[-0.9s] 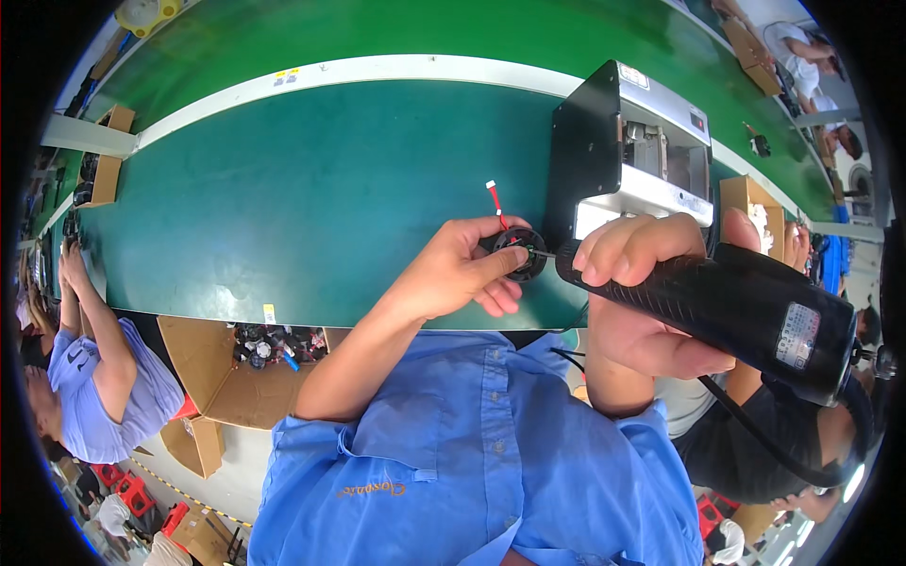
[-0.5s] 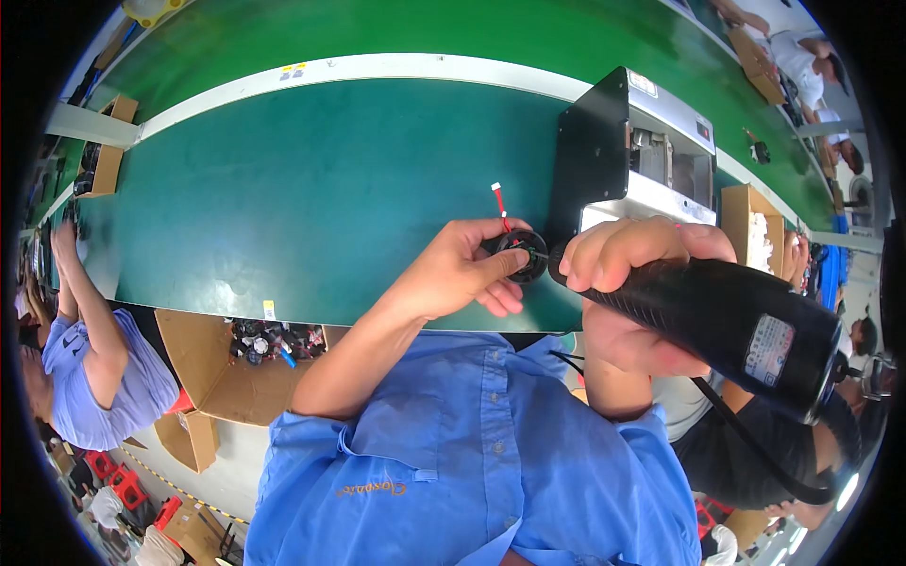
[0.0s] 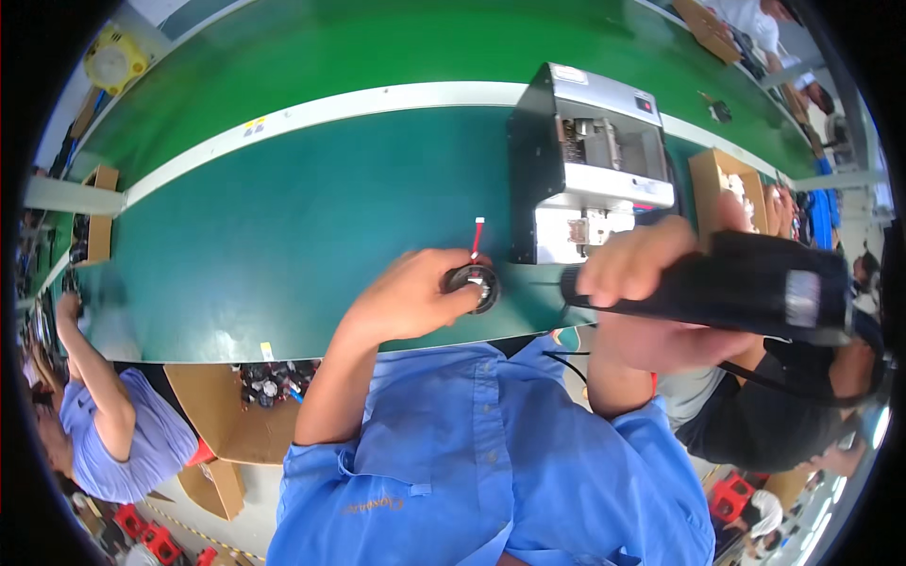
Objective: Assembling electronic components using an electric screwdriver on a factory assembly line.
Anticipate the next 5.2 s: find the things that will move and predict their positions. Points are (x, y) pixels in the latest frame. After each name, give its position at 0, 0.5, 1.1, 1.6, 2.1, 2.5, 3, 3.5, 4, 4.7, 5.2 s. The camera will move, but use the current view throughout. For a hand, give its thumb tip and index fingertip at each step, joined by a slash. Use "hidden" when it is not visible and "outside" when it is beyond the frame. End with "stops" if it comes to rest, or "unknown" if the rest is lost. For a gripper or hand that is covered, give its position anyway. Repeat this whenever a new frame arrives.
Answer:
black electric screwdriver: (715, 290) (769, 273) (704, 321) (670, 283) (663, 277) (661, 273) (620, 283) (711, 268) (722, 238) (752, 255) (752, 255)
round black component with red wire: (473, 287) (473, 262) (478, 275) (482, 265) (485, 264) (486, 264) (481, 268) (460, 234) (457, 130) stops
left hand: (480, 292)/(487, 279) (468, 270)/(464, 249) (481, 280)/(492, 254) (488, 271)/(498, 247) (490, 270)/(501, 248) (490, 269)/(503, 250) (487, 273)/(499, 255) (459, 243)/(463, 216) (445, 127)/(426, 117) (363, 112)/(369, 98) (343, 112)/(347, 102)
right hand: (765, 360)/(720, 171) (794, 354)/(768, 173) (730, 407)/(724, 201) (676, 385)/(653, 158) (683, 375)/(652, 163) (686, 371)/(649, 159) (633, 368)/(564, 193) (750, 333)/(702, 164) (547, 277)/(618, 204) (528, 341)/(551, 297) (697, 374)/(678, 356)

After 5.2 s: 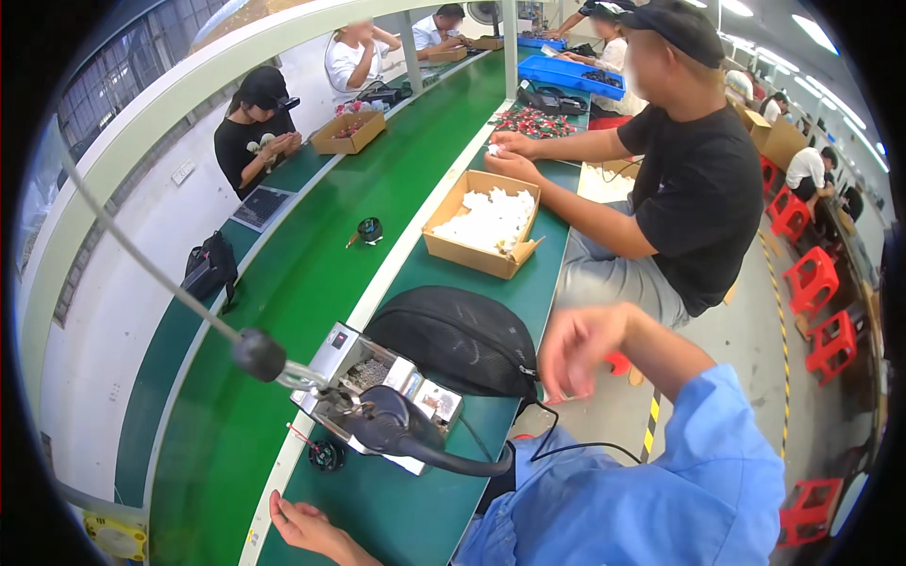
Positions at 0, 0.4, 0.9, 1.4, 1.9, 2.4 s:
round black component with red wire: (369, 229) (369, 229) (363, 239) (358, 246) (353, 246) (505, 271)
left hand: (277, 501)/(273, 491) (275, 503)/(271, 492) (277, 508)/(275, 498) (278, 508)/(276, 499) (280, 506)/(278, 498) (277, 530)/(277, 520)
right hand: (571, 385)/(549, 395) (416, 248)/(409, 238) (367, 247)/(364, 221) (362, 257)/(361, 230) (353, 257)/(351, 240) (514, 304)/(511, 261)

